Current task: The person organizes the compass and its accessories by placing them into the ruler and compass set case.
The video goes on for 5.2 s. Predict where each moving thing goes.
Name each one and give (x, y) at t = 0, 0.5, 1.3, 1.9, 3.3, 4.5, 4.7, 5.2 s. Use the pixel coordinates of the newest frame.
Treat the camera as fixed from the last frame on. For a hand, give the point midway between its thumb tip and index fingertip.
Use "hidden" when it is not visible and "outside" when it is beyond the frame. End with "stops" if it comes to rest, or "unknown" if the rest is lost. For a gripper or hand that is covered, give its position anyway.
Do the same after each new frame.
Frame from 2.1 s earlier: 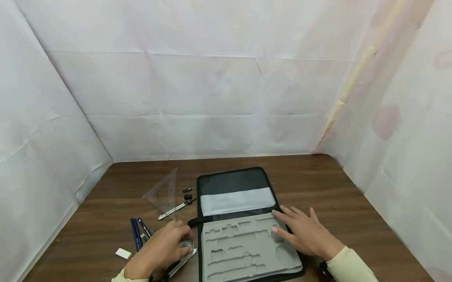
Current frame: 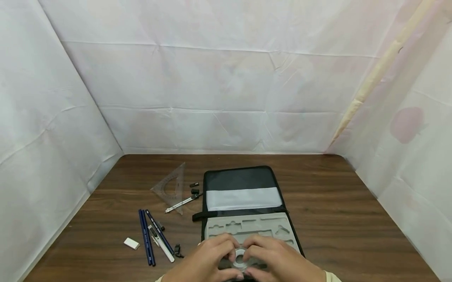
white tape roll: (240, 259) (262, 235) (281, 233) (273, 234) (280, 232) (279, 229) stops
black compass set case with gray insert: (247, 219) (247, 219) (239, 207) (239, 205) (246, 203) (245, 200) stops
left hand: (236, 273) (237, 273) (224, 248) (224, 245) (220, 238) (219, 237) (216, 229) (187, 210)
right hand: (242, 269) (265, 247) (281, 243) (274, 245) (282, 243) (283, 240) stops

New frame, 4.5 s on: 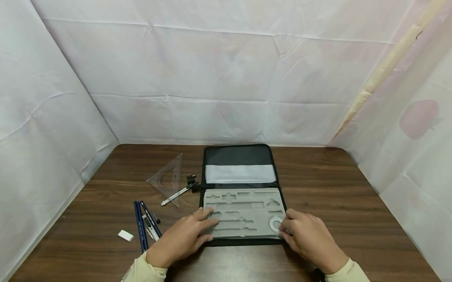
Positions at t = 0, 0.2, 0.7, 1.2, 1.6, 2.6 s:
dark blue pencil: (139, 227) (139, 227) (139, 227) (139, 227) (141, 231) (157, 221)
left hand: (214, 231) (211, 223) (182, 204) (138, 204) (127, 211) (144, 200)

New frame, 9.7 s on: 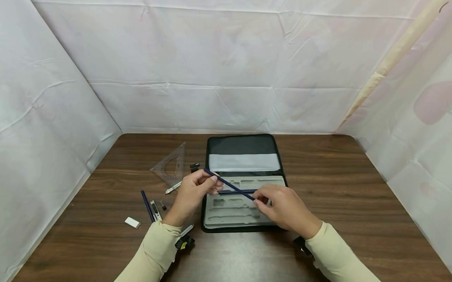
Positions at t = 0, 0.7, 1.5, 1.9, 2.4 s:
dark blue pencil: (232, 186) (241, 193) stops
left hand: (215, 179) (217, 196) (211, 196) stops
right hand: (254, 203) (266, 196) (268, 196) (267, 197) (262, 202)

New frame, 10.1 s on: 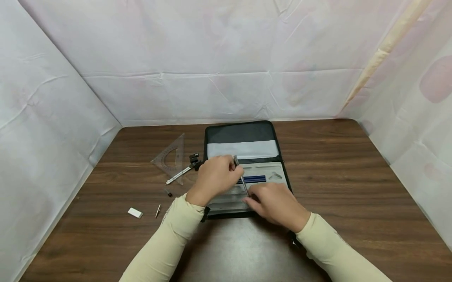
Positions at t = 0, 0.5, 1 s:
silver utility knife: (242, 178) (252, 169) (259, 166)
right hand: (250, 203) (266, 176) (274, 165)

